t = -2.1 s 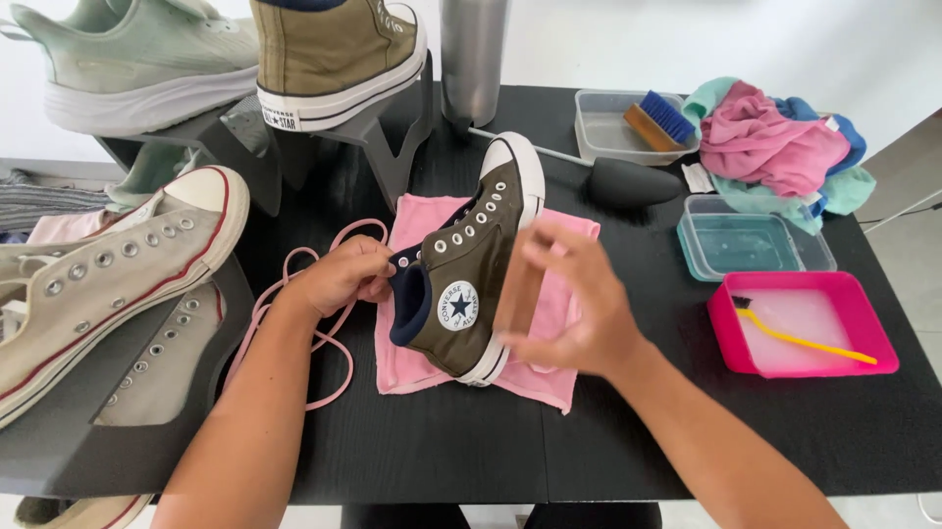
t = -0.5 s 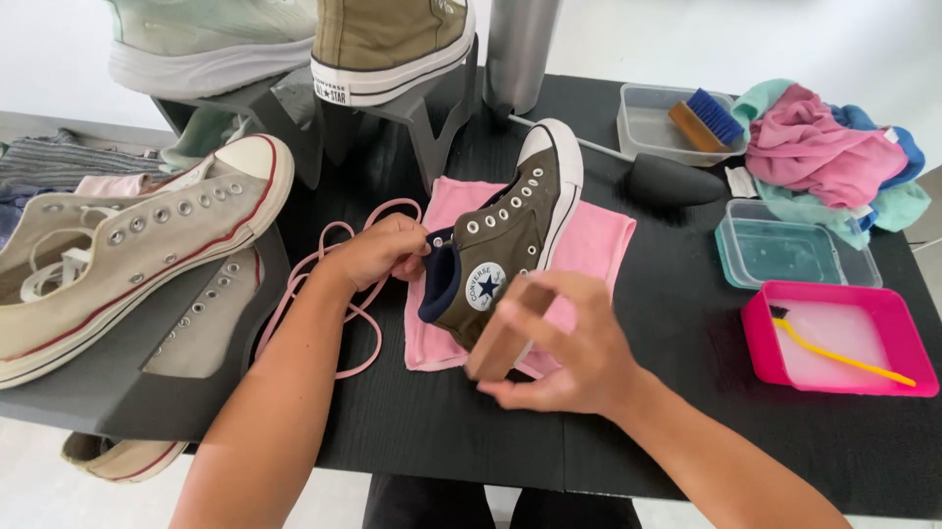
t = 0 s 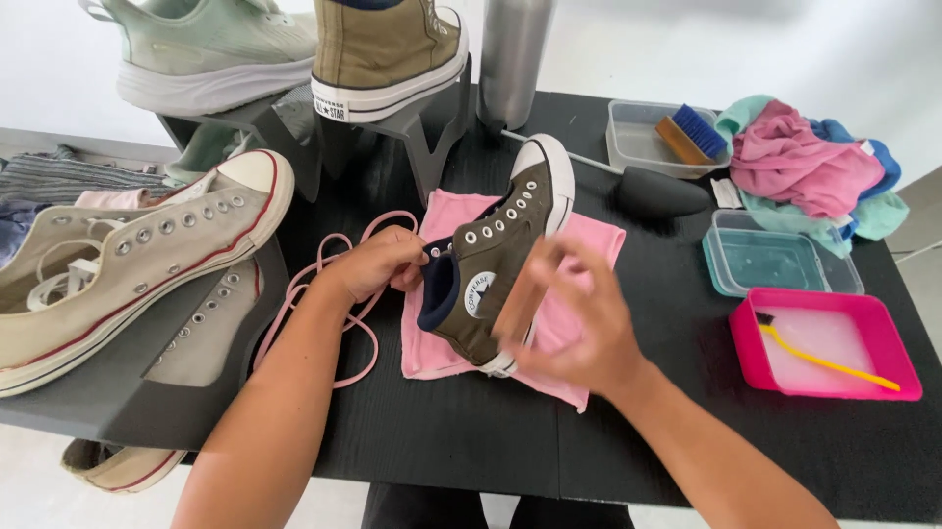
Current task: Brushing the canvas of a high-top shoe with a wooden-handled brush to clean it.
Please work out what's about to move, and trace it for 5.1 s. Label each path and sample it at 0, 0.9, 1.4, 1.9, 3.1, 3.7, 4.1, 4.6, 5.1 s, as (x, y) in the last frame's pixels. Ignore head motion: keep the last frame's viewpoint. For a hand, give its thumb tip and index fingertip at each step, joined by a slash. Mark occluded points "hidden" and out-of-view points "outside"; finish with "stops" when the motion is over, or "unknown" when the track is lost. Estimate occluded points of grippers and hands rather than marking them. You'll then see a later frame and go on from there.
olive green high-top sneaker: (492, 264) (508, 265) (511, 262) (509, 263) (510, 261) (503, 260) (509, 263) (507, 278) (484, 296)
wooden brush with dark bristles: (523, 298) (533, 299) (514, 323) (503, 339) (535, 288) (534, 285) (558, 260) (558, 289) (554, 264)
left hand: (431, 260)/(409, 281) (441, 260)/(420, 283) (444, 258)/(418, 279) (445, 259)/(419, 279) (448, 268)/(431, 291) (442, 270)/(429, 298) (437, 264)/(432, 293) (445, 289)/(429, 316) (417, 283)/(394, 302)
right hand: (499, 342)/(532, 262) (505, 347)/(539, 275) (491, 391)/(515, 309) (484, 395)/(496, 332) (504, 345)/(542, 259) (506, 340)/(542, 258) (530, 305)/(569, 232) (532, 352)/(570, 259) (524, 303)/(564, 231)

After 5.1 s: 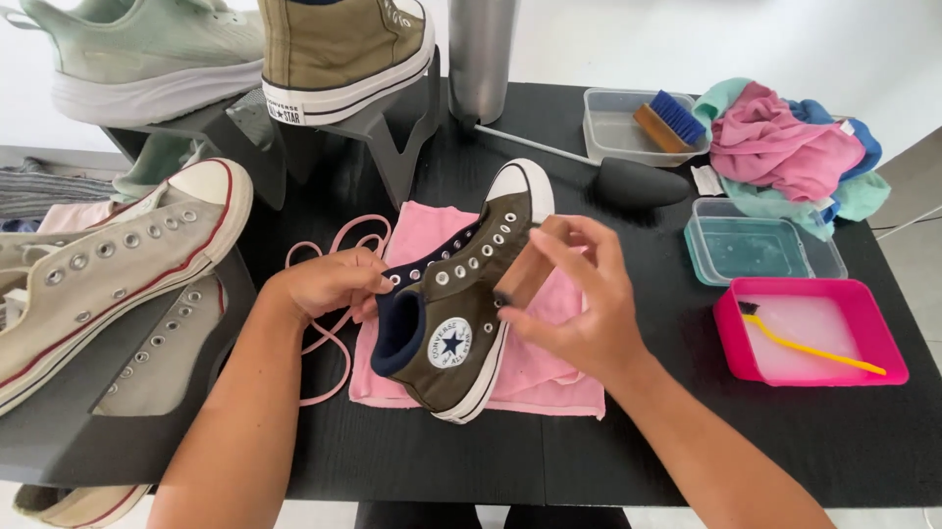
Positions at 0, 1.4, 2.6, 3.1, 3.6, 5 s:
olive green high-top sneaker: (462, 298) (450, 291) (454, 285) (450, 283) (457, 284) (464, 284)
wooden brush with dark bristles: (528, 266) (530, 212) (476, 327) (454, 353) (430, 375) (444, 371)
left hand: (391, 289)/(368, 310) (381, 269)/(378, 269) (388, 279)/(390, 287) (387, 280)/(391, 291) (392, 278)/(393, 291) (397, 288)/(382, 299)
right hand: (499, 308)/(537, 231) (499, 259)/(520, 184) (440, 383)/(458, 302) (432, 389)/(441, 323) (408, 421)/(405, 377) (415, 423)/(427, 366)

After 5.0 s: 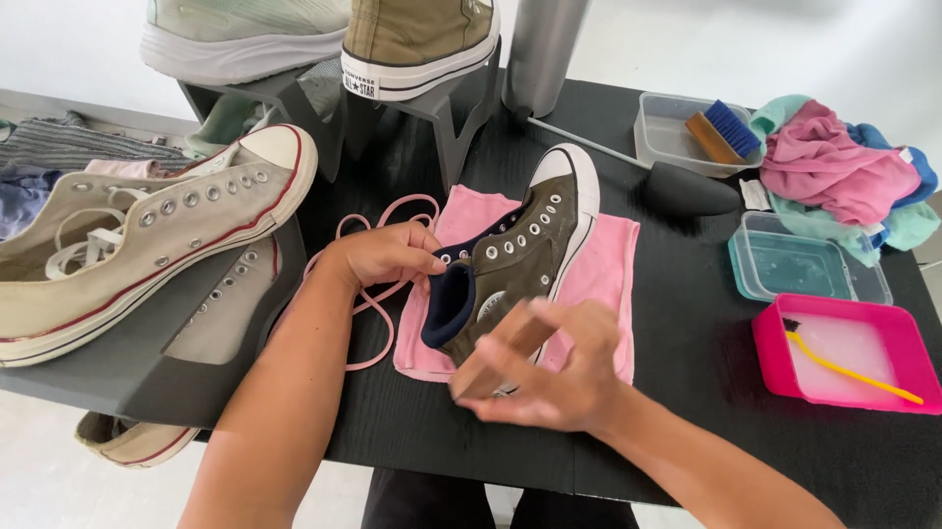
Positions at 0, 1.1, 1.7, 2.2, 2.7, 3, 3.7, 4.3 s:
wooden brush with dark bristles: (499, 351) (532, 327) (578, 251) (585, 250) (591, 233) (566, 266) (592, 266) (545, 317)
left hand: (445, 270)/(430, 279) (448, 273)/(447, 288) (453, 273)/(448, 289) (458, 275)/(446, 284) (451, 278)/(443, 284) (449, 279)/(446, 285) stops
right hand: (463, 399)/(488, 344) (512, 392)/(527, 305) (562, 306)/(580, 224) (560, 296)/(586, 213) (560, 269)/(602, 192) (543, 320)/(582, 229) (572, 331)/(612, 229) (519, 383)/(539, 290)

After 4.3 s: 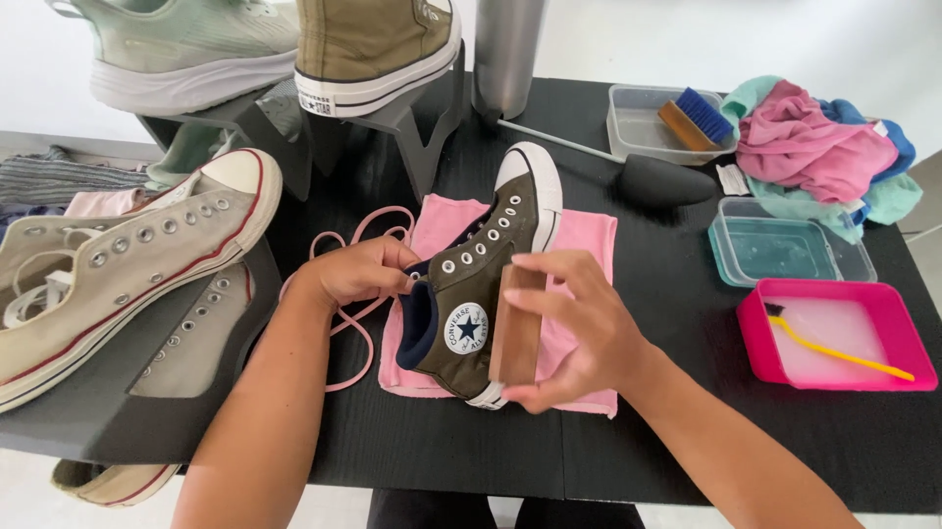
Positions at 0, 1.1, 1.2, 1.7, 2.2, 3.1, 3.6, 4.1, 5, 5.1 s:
olive green high-top sneaker: (478, 282) (477, 276) (479, 276) (479, 276) (476, 275) (481, 281) (479, 286) (487, 316) stops
wooden brush with dark bristles: (515, 325) (486, 369) (484, 383) (505, 339) (498, 336) (503, 318) (489, 343) (495, 386) (501, 399) (497, 385)
left hand: (423, 290)/(426, 299) (410, 288)/(411, 301) (412, 287)/(421, 298) (420, 288)/(428, 294) (414, 288)/(416, 299) (420, 302)/(403, 310) (415, 314)/(398, 320) (420, 336)/(411, 344) (430, 325)/(423, 345) (428, 324)/(427, 340)
right hand: (494, 394)/(506, 298) (463, 445)/(471, 352) (461, 454)/(467, 367) (483, 404)/(496, 305) (473, 413)/(493, 310) (474, 384)/(504, 291) (469, 425)/(482, 322) (492, 471)/(482, 369) (489, 492)/(484, 385) (476, 474)/(484, 368)

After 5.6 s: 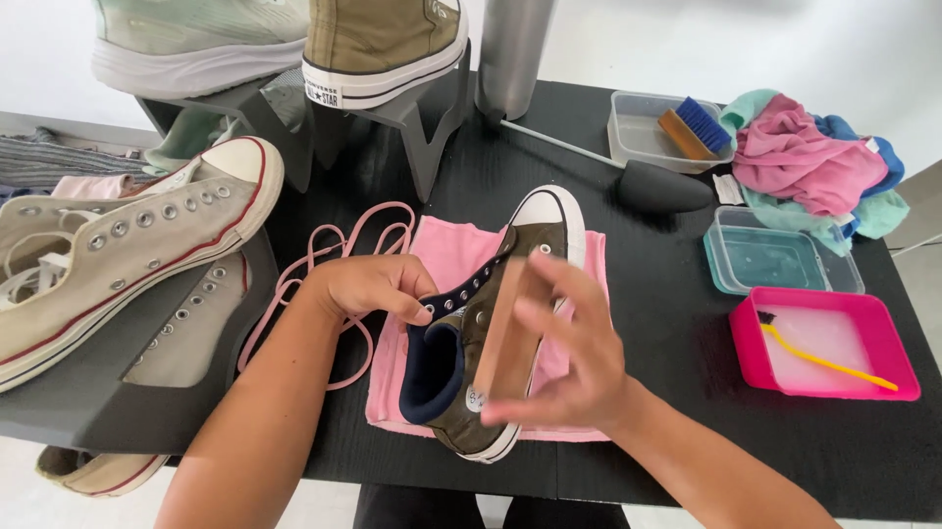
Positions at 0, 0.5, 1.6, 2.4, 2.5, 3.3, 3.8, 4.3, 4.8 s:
olive green high-top sneaker: (490, 323) (487, 322) (485, 311) (466, 308) (465, 307) (468, 320) (468, 310) stops
wooden brush with dark bristles: (514, 331) (511, 337) (577, 228) (569, 249) (565, 254) (535, 241) (538, 261) (535, 275) (504, 340)
left hand: (424, 320)/(411, 330) (421, 319)/(409, 329) (420, 313)/(414, 316) (420, 298)/(403, 289) (415, 296)/(405, 287) (417, 301)/(394, 280) (411, 296)/(396, 292) stops
right hand: (481, 423)/(522, 310) (486, 428)/(509, 323) (537, 262)/(588, 206) (532, 294)/(584, 230) (531, 296)/(581, 234) (519, 300)/(514, 214) (519, 330)/(521, 240) (548, 343)/(511, 255) (494, 415)/(494, 319)

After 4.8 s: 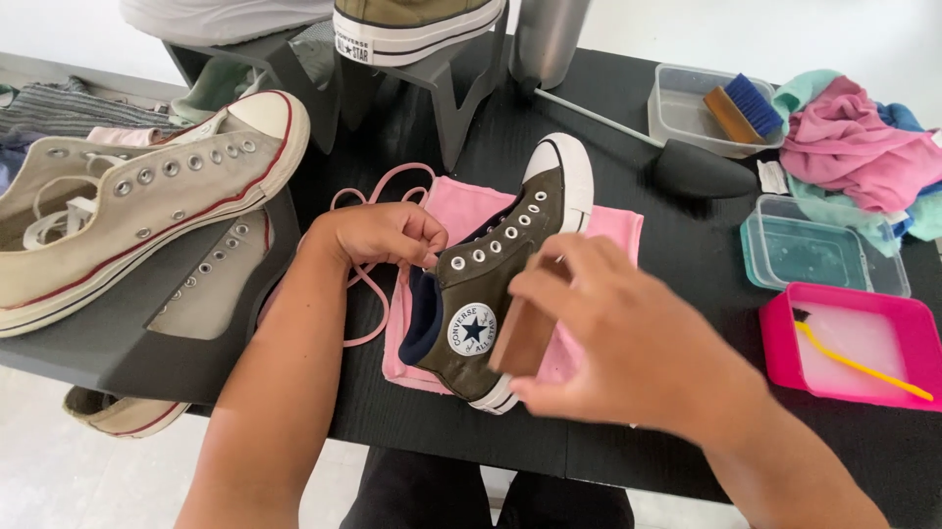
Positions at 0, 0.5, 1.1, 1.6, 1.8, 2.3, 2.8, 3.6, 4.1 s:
olive green high-top sneaker: (492, 282) (490, 282) (492, 282) (502, 288) (517, 292) (523, 292) (502, 287) (492, 288) (501, 291)
wooden brush with dark bristles: (528, 317) (549, 269) (552, 267) (575, 233) (592, 191) (603, 202) (579, 212) (535, 258) (547, 264)
left hand: (433, 266)/(419, 258) (433, 264)/(420, 259) (434, 267)/(417, 261) (446, 268)/(422, 262) (459, 271)/(435, 265) (460, 276)/(429, 279) (445, 278)/(413, 272) stops
right hand: (513, 392)/(520, 295) (542, 336)/(531, 239) (566, 341)/(541, 217) (590, 291)/(556, 190) (594, 242)/(581, 155) (601, 253)/(595, 160) (569, 263)/(564, 179) (523, 313)/(532, 224) (539, 317)/(539, 235)

